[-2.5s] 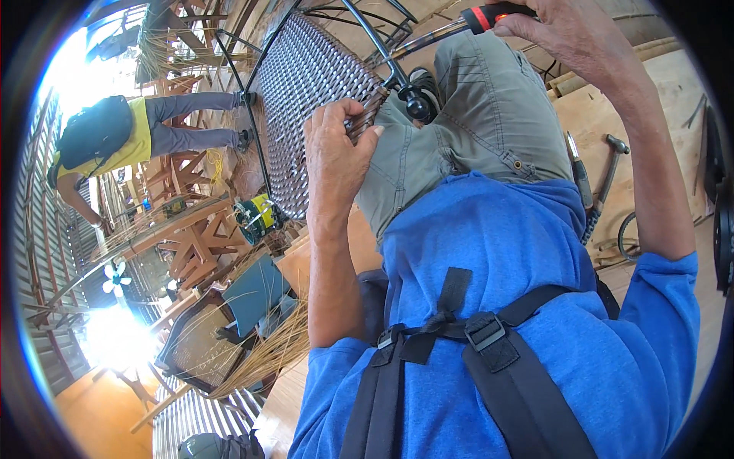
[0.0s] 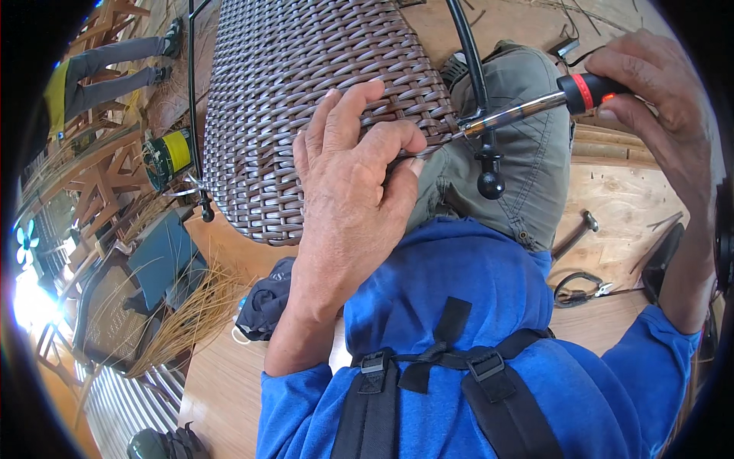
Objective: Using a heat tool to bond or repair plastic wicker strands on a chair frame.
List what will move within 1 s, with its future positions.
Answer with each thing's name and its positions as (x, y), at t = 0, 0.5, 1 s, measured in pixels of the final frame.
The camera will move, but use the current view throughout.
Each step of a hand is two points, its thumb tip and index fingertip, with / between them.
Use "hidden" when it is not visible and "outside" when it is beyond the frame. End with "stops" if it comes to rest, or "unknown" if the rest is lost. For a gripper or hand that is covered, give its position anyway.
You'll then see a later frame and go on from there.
soldering iron with black and red handle: (562, 98) (585, 86) (586, 124)
left hand: (402, 165)/(407, 146) (385, 201)/(378, 165) (402, 197)/(408, 162)

